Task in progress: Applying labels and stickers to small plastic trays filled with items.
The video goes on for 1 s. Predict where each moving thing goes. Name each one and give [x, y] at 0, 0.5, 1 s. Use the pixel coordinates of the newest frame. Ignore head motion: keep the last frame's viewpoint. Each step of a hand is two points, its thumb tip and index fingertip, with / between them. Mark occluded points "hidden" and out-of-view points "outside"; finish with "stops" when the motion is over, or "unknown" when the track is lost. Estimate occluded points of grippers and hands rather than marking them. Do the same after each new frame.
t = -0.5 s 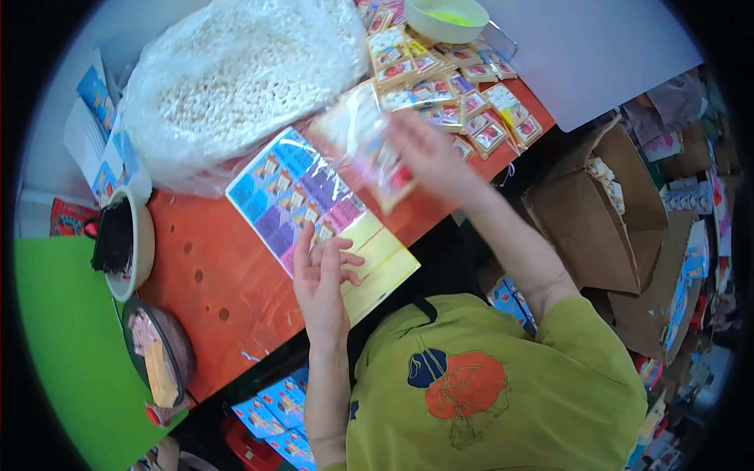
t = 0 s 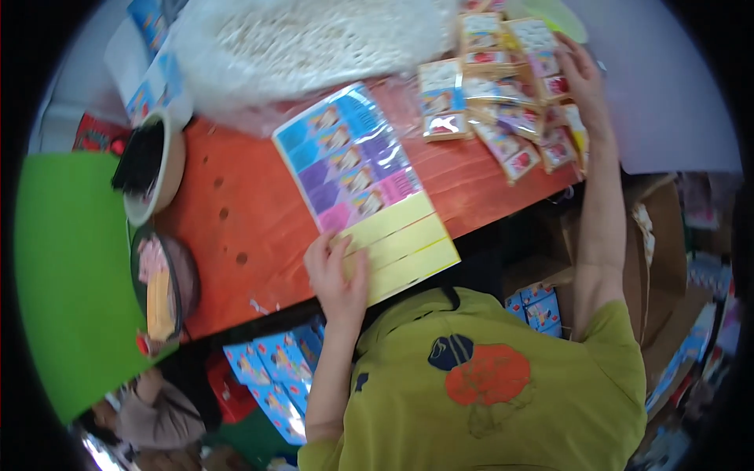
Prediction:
small labeled plastic tray: [538, 59] [500, 43] [500, 43]
left hand: [367, 254]/[348, 238] [384, 272]/[377, 243] [381, 286]/[386, 268]
right hand: [557, 51]/[553, 36] [534, 37]/[533, 23] [378, 170]/[375, 138]

